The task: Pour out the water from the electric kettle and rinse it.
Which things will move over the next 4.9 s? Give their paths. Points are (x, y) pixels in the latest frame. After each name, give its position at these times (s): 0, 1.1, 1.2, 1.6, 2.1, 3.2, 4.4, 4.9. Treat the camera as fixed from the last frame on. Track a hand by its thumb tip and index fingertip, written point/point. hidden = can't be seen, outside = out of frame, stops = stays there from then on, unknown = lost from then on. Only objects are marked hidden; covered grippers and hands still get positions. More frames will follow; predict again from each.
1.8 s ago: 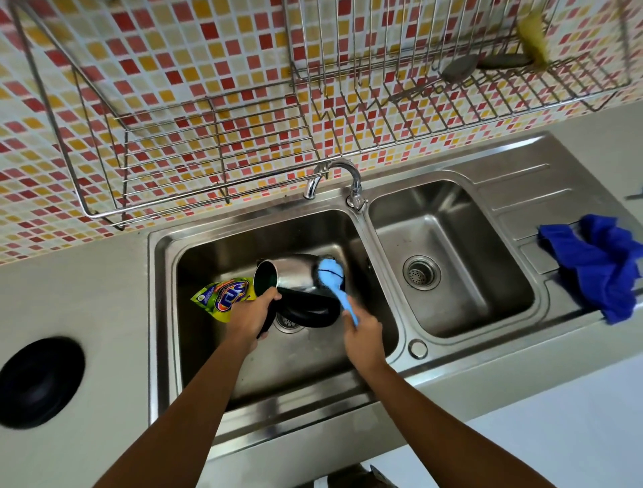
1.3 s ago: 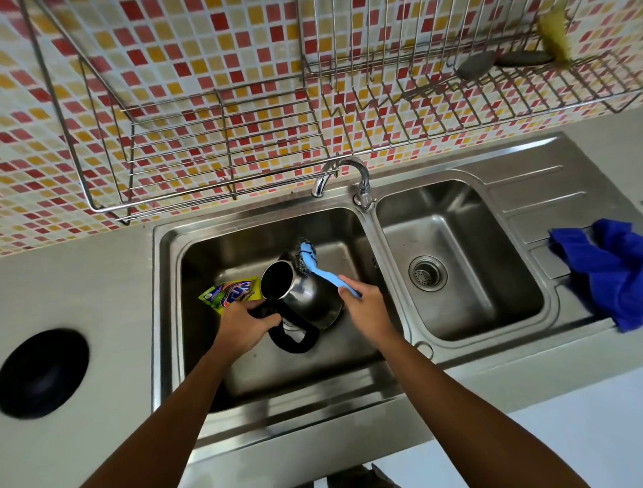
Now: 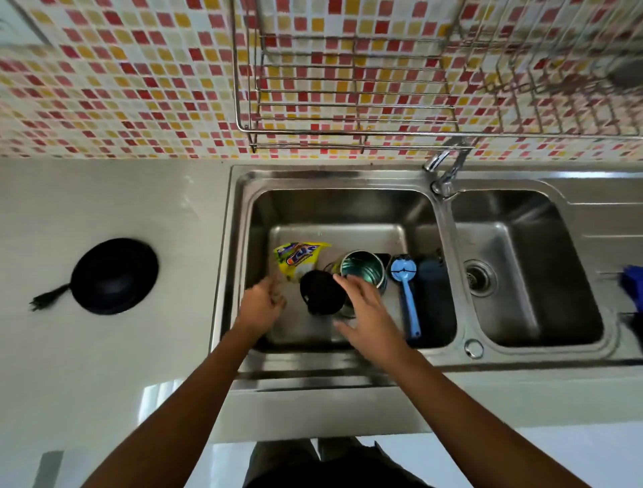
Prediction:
stainless steel electric kettle: (350, 280) (336, 307) (330, 307) (309, 297) (303, 290) (341, 287) (377, 255) (383, 252)
left hand: (284, 304)/(281, 288) (345, 273)/(333, 271) (346, 269)/(331, 267) (349, 258)/(329, 251) (360, 255)/(338, 241) (389, 257)/(362, 249) (366, 223)/(368, 226) (361, 238)/(352, 254)
right hand: (333, 323)/(334, 275) (405, 251)/(399, 240) (407, 250)/(402, 240) (400, 248)/(394, 238) (395, 256)/(390, 248) (422, 250)/(419, 243) (383, 261)/(383, 243) (438, 217)/(463, 189)

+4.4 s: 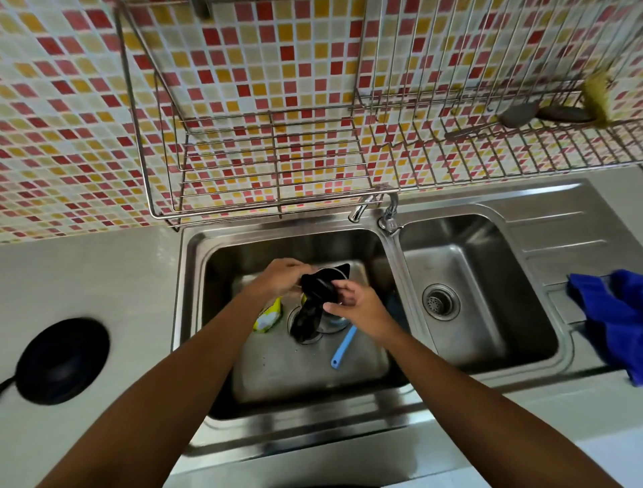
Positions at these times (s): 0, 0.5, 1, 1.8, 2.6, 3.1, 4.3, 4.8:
stainless steel electric kettle: (323, 304) (328, 300) (329, 305) (348, 282) (350, 285) (330, 286) (344, 275) (331, 289)
left hand: (311, 273)/(313, 276) (306, 289)/(300, 306) (337, 350)/(306, 321) (311, 281)/(299, 289) (324, 294)/(314, 289) (305, 300)/(293, 289) (329, 269)/(310, 270) (318, 279)/(300, 279)
right hand: (329, 309)/(329, 291) (382, 256)/(402, 225) (375, 282)/(374, 262) (383, 299)/(380, 301) (389, 311)/(384, 306) (362, 309)/(364, 299) (378, 297)/(377, 298) (363, 313)/(361, 315)

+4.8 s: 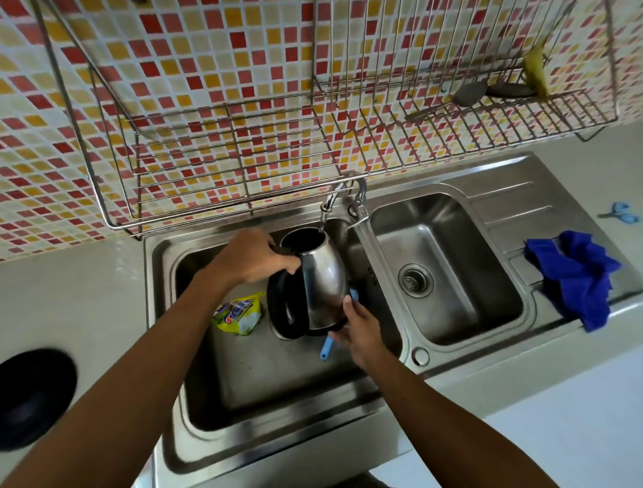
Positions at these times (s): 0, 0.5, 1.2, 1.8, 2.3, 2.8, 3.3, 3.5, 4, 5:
stainless steel electric kettle: (311, 282) (295, 286) (309, 285) (306, 288) (307, 290) (296, 308) (244, 343) (234, 339) (228, 343) (221, 285)
left hand: (298, 273)/(279, 275) (293, 308)/(271, 282) (306, 324)/(287, 294) (261, 296)/(266, 292) (290, 335)/(278, 317) (290, 305)/(280, 309) (272, 294)/(240, 312) (273, 290)/(240, 304) (288, 292)/(253, 291) (318, 299)/(298, 272)
right hand: (345, 301)/(343, 303) (353, 261)/(347, 267) (361, 223)/(355, 218) (323, 313)/(308, 286) (289, 292)/(291, 276) (318, 259)/(313, 248) (304, 270)/(303, 256) (301, 270)/(301, 257) (315, 280)/(309, 272) (343, 297)/(331, 297)

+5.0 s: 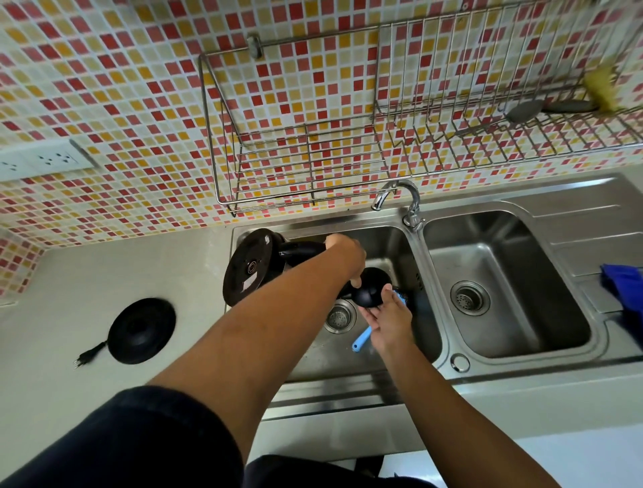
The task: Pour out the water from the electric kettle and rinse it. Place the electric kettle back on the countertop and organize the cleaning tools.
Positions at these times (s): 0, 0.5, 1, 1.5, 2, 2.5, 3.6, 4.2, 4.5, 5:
stainless steel electric kettle: (284, 270) (291, 303) (292, 300) (141, 293) (130, 314) (130, 316) (116, 320) stops
blue dish brush: (365, 336) (365, 336) (365, 336) (365, 336) (365, 336) (365, 336) (383, 315) (369, 273) (349, 240) (353, 138)
yellow-green dish soap pouch: (289, 298) (289, 298) (289, 298) (289, 298) (289, 298) (289, 298) (299, 298) (289, 275) (277, 223) (272, 115)
left hand: (360, 282)/(347, 260) (312, 261)/(292, 274) (224, 272)/(228, 272) (12, 295)/(31, 282) outside/(20, 307) outside (292, 298)/(288, 301) (271, 262)/(279, 257) (246, 191)/(256, 178) (226, 60)/(239, 46)
right hand: (384, 287)/(374, 287) (375, 274)/(369, 276) (300, 265)/(299, 269) (64, 269)/(99, 264) (57, 291)/(90, 283) (84, 297)/(113, 286) (363, 325)/(382, 327) (364, 294)/(373, 287) (348, 270)/(359, 259) (361, 178)/(366, 163)

